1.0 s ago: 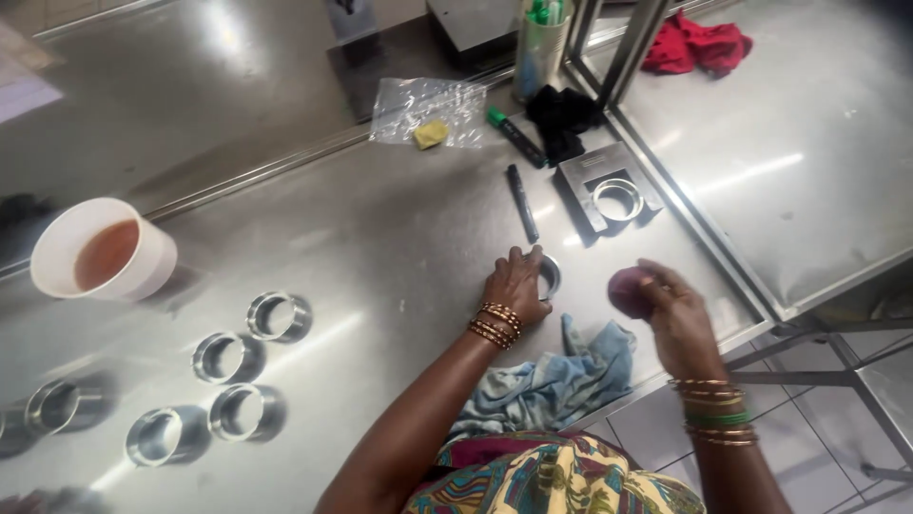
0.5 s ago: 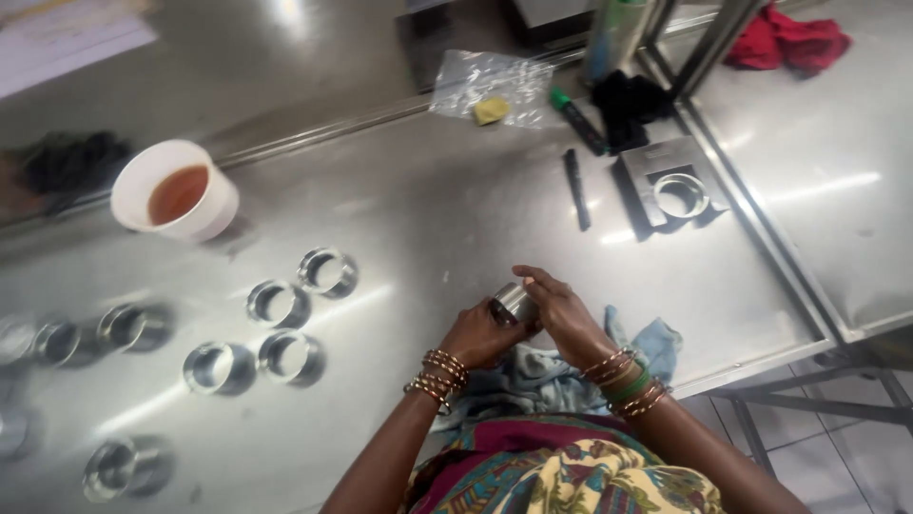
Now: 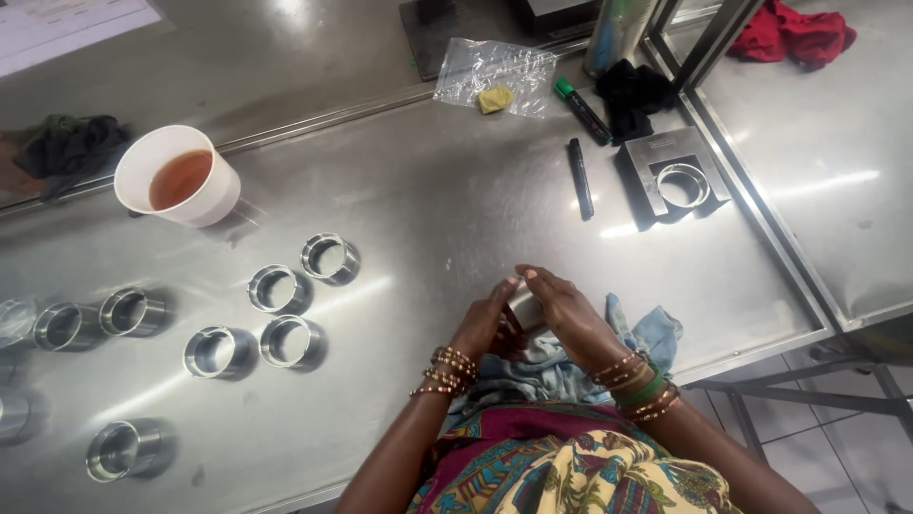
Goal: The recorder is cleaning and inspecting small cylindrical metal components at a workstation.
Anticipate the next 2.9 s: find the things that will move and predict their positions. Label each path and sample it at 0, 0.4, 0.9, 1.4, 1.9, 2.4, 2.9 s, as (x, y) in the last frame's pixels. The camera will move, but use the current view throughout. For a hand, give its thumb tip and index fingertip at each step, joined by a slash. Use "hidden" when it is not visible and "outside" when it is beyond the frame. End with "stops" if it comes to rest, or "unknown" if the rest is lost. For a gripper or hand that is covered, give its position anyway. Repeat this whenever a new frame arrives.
shiny steel ring: (525, 308) (528, 317) (377, 300) (349, 309) (349, 309) hidden hidden
shiny steel ring: (682, 186) (682, 186) (684, 192) (635, 275) (559, 308) (574, 326) (591, 332)
maroon scouring pad: (509, 334) hidden hidden hidden (590, 299) (559, 346) hidden
left hand: (516, 298)/(507, 303) (529, 301)/(513, 293) (397, 314)/(376, 275) (561, 316)/(553, 259) (548, 338)/(539, 280) (547, 325)/(522, 296) (559, 322)/(542, 298)
right hand: (535, 276)/(516, 278) (544, 299)/(532, 285) (681, 228)/(671, 228) (627, 317)/(624, 319) (597, 286)/(585, 274) (571, 296)/(552, 293) (588, 303)/(563, 298)

